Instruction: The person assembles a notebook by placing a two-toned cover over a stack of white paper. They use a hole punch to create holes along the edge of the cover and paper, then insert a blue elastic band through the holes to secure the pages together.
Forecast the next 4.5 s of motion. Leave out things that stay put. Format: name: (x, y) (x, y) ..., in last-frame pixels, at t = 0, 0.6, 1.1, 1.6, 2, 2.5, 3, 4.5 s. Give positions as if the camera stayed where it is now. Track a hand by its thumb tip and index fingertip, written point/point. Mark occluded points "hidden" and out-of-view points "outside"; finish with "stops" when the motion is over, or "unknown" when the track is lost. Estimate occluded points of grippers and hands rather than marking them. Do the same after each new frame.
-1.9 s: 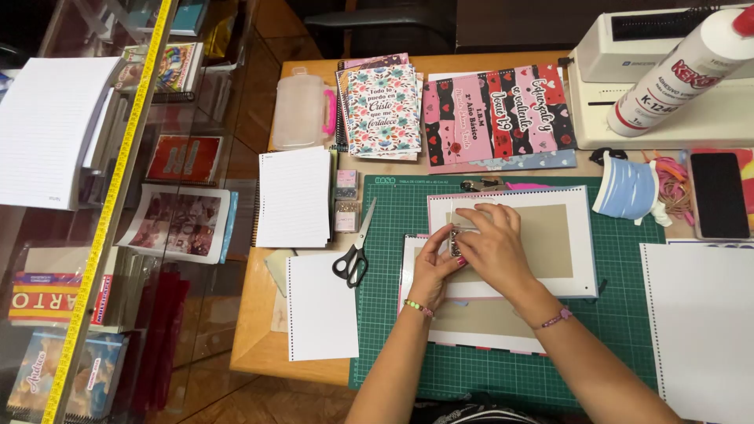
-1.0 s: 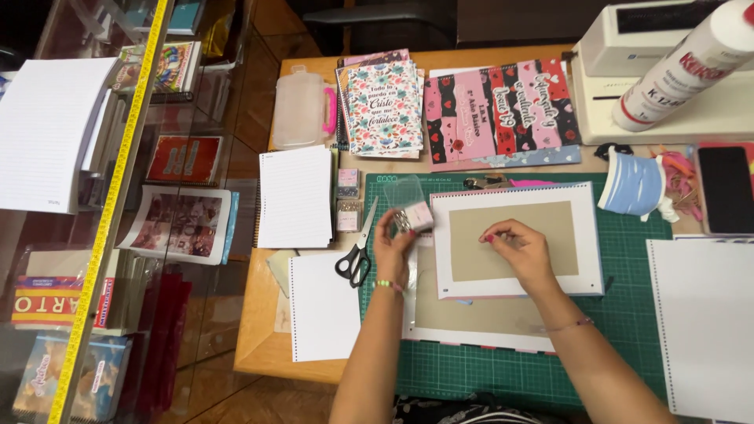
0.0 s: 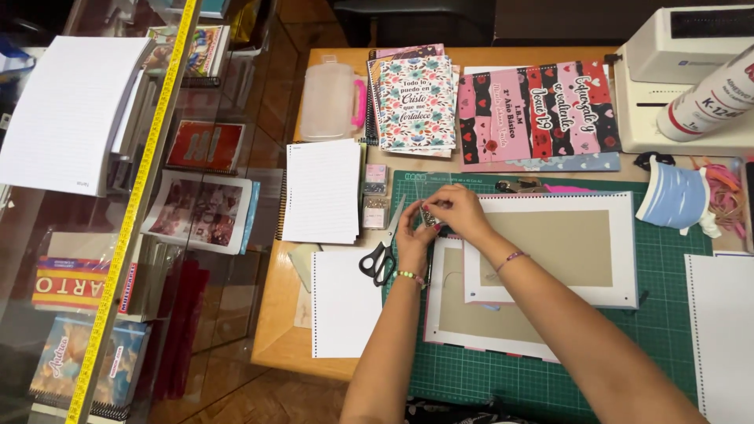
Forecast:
pink and blue notebook cover: (549, 249) (549, 249) (549, 249) (549, 249) (550, 252) (567, 255) (595, 262) (582, 275)
light blue elastic band: (490, 307) (490, 307) (490, 307) (490, 307) (490, 307) (498, 299) (508, 287) hidden
left hand: (440, 226)/(418, 201) (441, 227)/(422, 203) (436, 233)/(428, 210) (462, 279)/(462, 265) (473, 267)/(461, 266) (470, 250)/(471, 262) (463, 220)/(462, 228) (490, 289)/(491, 271)
right hand: (427, 208)/(425, 203) (429, 209)/(426, 204) (460, 223)/(458, 217) (538, 257)/(535, 248) (531, 277)/(527, 266) (522, 328)/(520, 327) (542, 262)/(536, 254) (517, 304)/(516, 298)

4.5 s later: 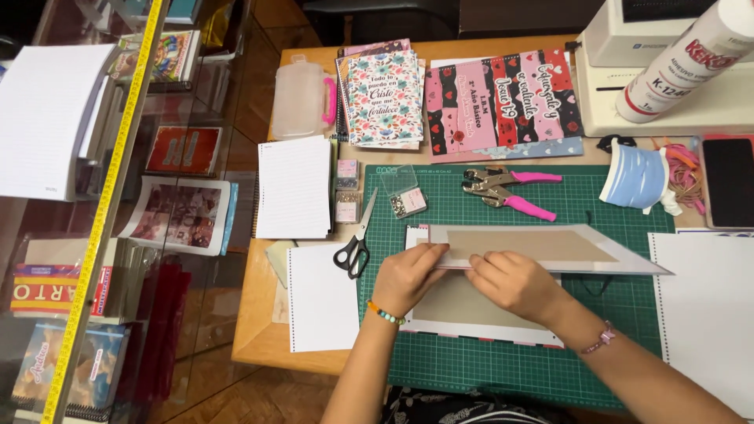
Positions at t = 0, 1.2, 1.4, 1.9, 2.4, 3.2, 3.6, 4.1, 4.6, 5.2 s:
pink and blue notebook cover: (528, 246) (527, 247) (526, 245) (563, 264) (556, 333) (555, 307) (544, 298) (532, 288) (535, 287) (547, 285)
light blue elastic band: hidden hidden hidden hidden hidden (439, 268) hidden hidden hidden (459, 223)
left hand: (447, 266)/(446, 249) (436, 271)/(438, 270) (436, 268)/(438, 268) (456, 224)/(458, 221) (462, 268)/(464, 270) (464, 235)/(468, 236) (460, 227)/(465, 227) (457, 222)/(462, 223) (456, 222)/(461, 224) (451, 216)/(456, 222)
right hand: (471, 279)/(471, 274) (469, 280)/(472, 279) (469, 278)/(472, 277) (502, 225)/(496, 225) (473, 265)/(465, 261) (479, 238)/(474, 233) (475, 232)/(473, 225) (471, 224)/(464, 213) (471, 226)/(466, 216) (487, 230)/(479, 219)

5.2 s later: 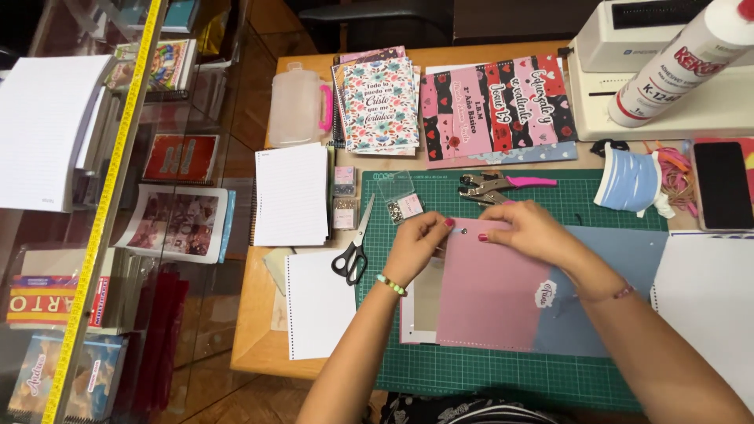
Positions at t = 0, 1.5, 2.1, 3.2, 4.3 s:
pink and blue notebook cover: (545, 292) (556, 250) (519, 279) (462, 292) (443, 299)
pink-handled punch pliers: (496, 190) (496, 190) (496, 190) (516, 178) (521, 210)
light blue elastic band: (457, 231) hidden (439, 230) (420, 209) (444, 210)
left hand: (449, 224)/(454, 230) (454, 246)/(459, 236) (445, 236)/(445, 234) (432, 217)/(432, 213) (451, 217)/(437, 225)
right hand: (485, 237)/(476, 226) (472, 240)/(472, 240) (463, 231)/(457, 222) (508, 196)/(513, 201) (537, 229)/(523, 190)

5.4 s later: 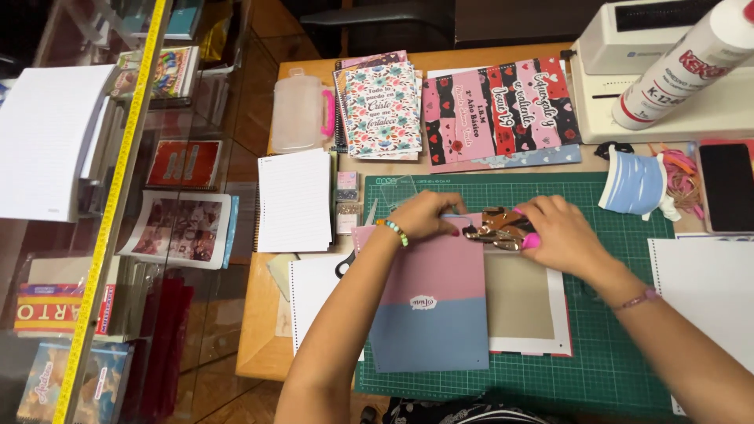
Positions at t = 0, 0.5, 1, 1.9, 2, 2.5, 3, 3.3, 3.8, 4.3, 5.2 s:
pink and blue notebook cover: (423, 299) (419, 304) (411, 312) (395, 305) (395, 306) (397, 304) (399, 302) (399, 302) (402, 304) (402, 306) (396, 252)
pink-handled punch pliers: (511, 231) (527, 242) (531, 228) (508, 264) (507, 267) (509, 272) (514, 271) (514, 270) (522, 268) (527, 263) (532, 261)
light blue elastic band: (456, 217) (469, 226) (476, 210) (462, 232) (462, 233) (461, 239) hidden hidden hidden hidden (517, 231)
left hand: (455, 234)/(460, 214) (465, 244)/(472, 229) (471, 234)/(481, 209) (458, 250)/(471, 237) (458, 253)/(472, 240) (458, 259)/(474, 244) (463, 259)/(478, 246) (463, 262)/(477, 250) (469, 264)/(483, 255) (473, 260)/(485, 253) (548, 310)/(554, 308)
right hand: (520, 252)/(521, 213) (536, 263)/(525, 223) (542, 249)/(527, 211) (512, 287)/(511, 267) (511, 289)/(510, 271) (523, 298)/(511, 267) (526, 298)/(516, 260) (528, 298)/(518, 254) (525, 294)/(526, 252) (529, 289)/(530, 250) (522, 284)/(529, 279)

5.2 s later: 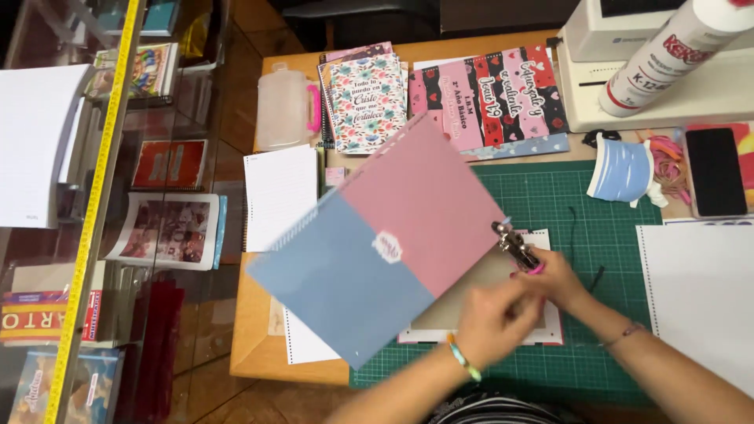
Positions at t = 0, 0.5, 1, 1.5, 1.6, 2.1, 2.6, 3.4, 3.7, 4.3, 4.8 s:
pink and blue notebook cover: (386, 246) (378, 214) (381, 216) (377, 210) (380, 208) (366, 218) (360, 208) (359, 188) (366, 192) (362, 282) (362, 278)
pink-handled punch pliers: (522, 251) (498, 261) (492, 268) (487, 263) (488, 262) (485, 254) (479, 246) (493, 254) (496, 250) (502, 266) (504, 260)
light blue elastic band: (507, 221) hidden hidden hidden hidden hidden (475, 217) (478, 209) (490, 219) (492, 261) (496, 250)
left hand: (536, 300)/(541, 297) (542, 296)/(491, 270) (532, 303)/(491, 280) (524, 298)/(485, 278) (524, 297)/(485, 278) (530, 288)/(489, 265) (440, 222)/(428, 213) (445, 208)/(433, 202) (455, 215)/(440, 206) (414, 269)/(433, 270) (432, 276)/(443, 267)
right hand: (513, 274)/(520, 269) (484, 281)/(493, 279) (479, 288)/(488, 287) (478, 283)/(487, 283) (478, 282)/(487, 281) (478, 271)/(489, 271) (468, 274)/(473, 256) (480, 281)/(492, 250) (484, 272)/(500, 242) (497, 257)/(518, 239) (499, 254)/(515, 235)

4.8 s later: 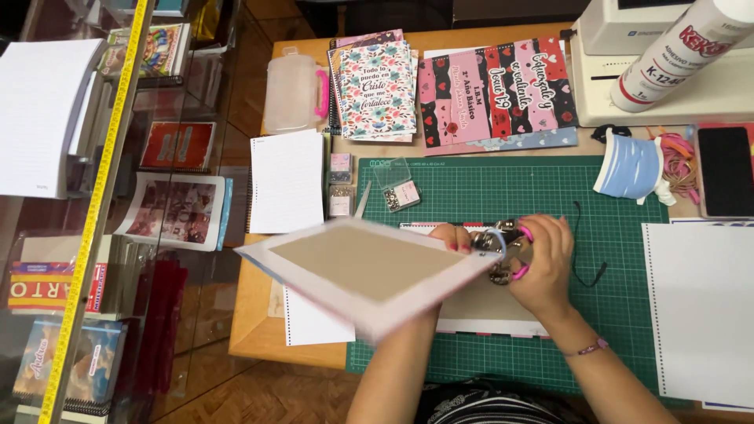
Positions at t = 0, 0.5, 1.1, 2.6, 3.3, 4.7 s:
pink and blue notebook cover: (363, 261) (369, 197) (368, 214) (375, 207) (387, 170) (369, 159)
pink-handled punch pliers: (507, 250) (507, 247) (506, 247) (518, 242) (505, 227) (494, 205)
light blue elastic band: (498, 239) (506, 230) (506, 235) (512, 219) (504, 191) (485, 174)
left hand: (433, 263)/(444, 254) (461, 230)/(452, 206) (458, 239)/(450, 240) (477, 226)/(464, 206) (548, 270)/(506, 234) (428, 192)/(431, 191)
right hand: (502, 243)/(518, 225) (496, 252)/(522, 224) (500, 250)/(527, 223) (510, 250)/(520, 242) (495, 242)/(503, 246) (492, 236)/(495, 216)

